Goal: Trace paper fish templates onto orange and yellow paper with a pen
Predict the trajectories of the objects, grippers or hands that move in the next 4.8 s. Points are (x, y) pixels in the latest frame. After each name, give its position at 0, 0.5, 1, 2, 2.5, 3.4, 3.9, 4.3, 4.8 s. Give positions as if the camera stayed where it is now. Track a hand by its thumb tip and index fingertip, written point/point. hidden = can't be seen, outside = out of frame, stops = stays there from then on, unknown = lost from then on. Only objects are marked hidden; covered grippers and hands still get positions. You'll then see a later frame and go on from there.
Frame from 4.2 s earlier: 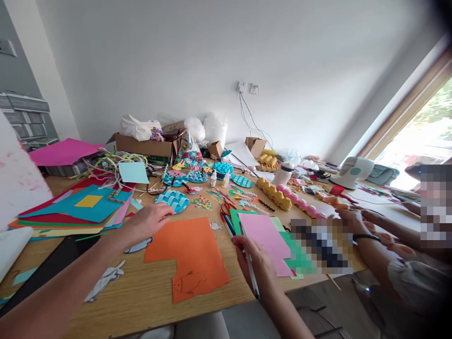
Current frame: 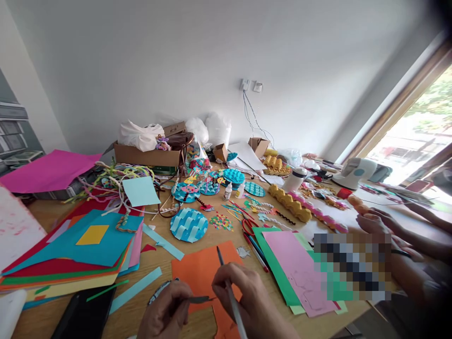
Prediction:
pen with translucent barrel: (232, 294) (294, 324) outside (299, 336) outside outside outside outside outside
wide white paper fish template: (200, 299) (263, 318) outside (281, 327) (279, 321) (273, 322) (275, 321) (270, 331) (219, 227)
left hand: (186, 303)/(192, 305) (239, 324)/(251, 331) outside (237, 327)/(252, 331) (268, 311)/(266, 305) (251, 289)/(255, 295) (258, 303)/(261, 294) (260, 315)/(257, 311) (220, 231)/(216, 224)
right hand: (216, 286)/(216, 293) (273, 312)/(268, 313) (288, 331)/(282, 328) (283, 314)/(284, 312) (286, 320)/(286, 323) outside/(274, 335) outside outside (283, 322)/(279, 322)

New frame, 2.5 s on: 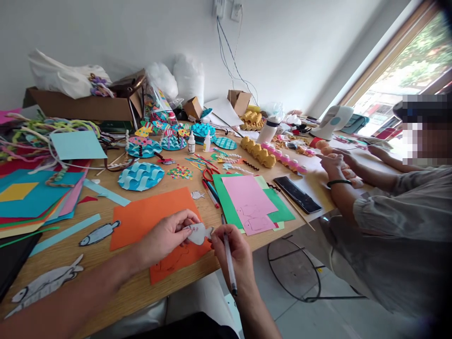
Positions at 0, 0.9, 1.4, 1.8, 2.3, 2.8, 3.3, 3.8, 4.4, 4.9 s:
pen with translucent barrel: (229, 258) (218, 266) (222, 265) (217, 265) (221, 253) (223, 249) (219, 227) (201, 194) (206, 192) (211, 226)
wide white paper fish template: (198, 234) (199, 237) (198, 235) (184, 240) (162, 169) (176, 180) (177, 180) (175, 181) stops
small gray paper fish template: (197, 195) (197, 195) (197, 195) (197, 195) (197, 195) (197, 195) (197, 195) (195, 194) (199, 192) (192, 232)
left hand: (197, 230)/(200, 228) (190, 218)/(197, 223) (192, 226)/(200, 222) (186, 233)/(187, 232) (164, 174)/(165, 169) (180, 177)/(179, 175) (179, 176)/(179, 172) (177, 193)/(179, 194) (178, 204)/(182, 202) (190, 233)/(188, 227)
right hand: (214, 235)/(215, 237) (210, 250)/(204, 248) (211, 250)/(209, 250) (207, 251)/(203, 248) (213, 237)/(207, 237) (216, 234)/(210, 235) (215, 219)/(208, 215) (200, 194)/(194, 191) (201, 193)/(199, 191) (200, 232)/(202, 224)

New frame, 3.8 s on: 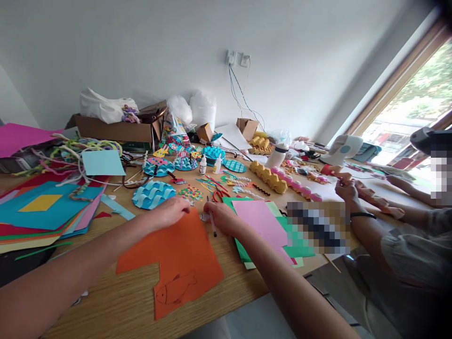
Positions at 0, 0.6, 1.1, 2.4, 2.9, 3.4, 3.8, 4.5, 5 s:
pen with translucent barrel: (211, 217) (217, 216) (223, 255) (220, 271) (238, 285) (223, 287) (222, 286) (244, 278) (252, 274)
small gray paper fish template: (205, 217) (210, 216) (203, 262) (209, 273) (209, 273) (207, 273) (205, 274) (208, 272) (209, 272)
left hand: (187, 214)/(189, 215) (190, 227)/(193, 225) (201, 261)/(198, 254) (186, 288)/(205, 280) (185, 287)/(205, 280) (184, 285)/(203, 281) (181, 272)/(197, 274) (189, 285)/(211, 281) (190, 283)/(213, 281)
right hand: (210, 217)/(204, 213) (212, 217)/(210, 214) (211, 262)/(214, 252) (219, 262)/(212, 264) (231, 273)/(230, 273) (219, 276)/(211, 280) (218, 274)/(209, 278) (229, 262)/(227, 264) (231, 261)/(225, 259)

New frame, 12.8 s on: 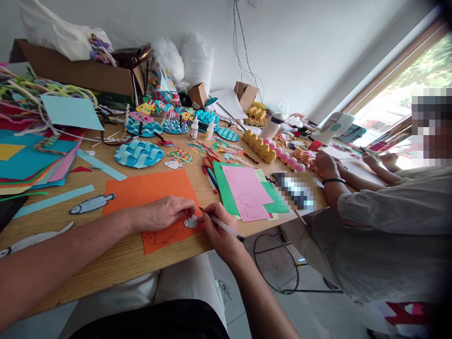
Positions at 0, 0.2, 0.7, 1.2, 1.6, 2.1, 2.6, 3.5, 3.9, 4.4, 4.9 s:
pen with translucent barrel: (222, 224) (220, 225) (219, 226) (216, 209) (210, 209) (209, 210) (211, 209) (218, 205) (214, 208) stops
left hand: (189, 211)/(192, 220) (189, 222)/(193, 232) (183, 248)/(201, 231) (182, 243)/(195, 230) (181, 245)/(197, 231) (181, 245)/(196, 231) (183, 244)/(197, 231) (184, 239)/(196, 231) (184, 240)/(201, 228) (184, 240)/(200, 228) (184, 237)/(197, 225)
right hand: (204, 214)/(204, 216) (204, 215)/(202, 216) (202, 215)/(201, 217) (198, 215)/(198, 216) (195, 218)/(194, 218) (195, 219)/(194, 218) (197, 216)/(196, 216) (202, 212)/(202, 211) stops

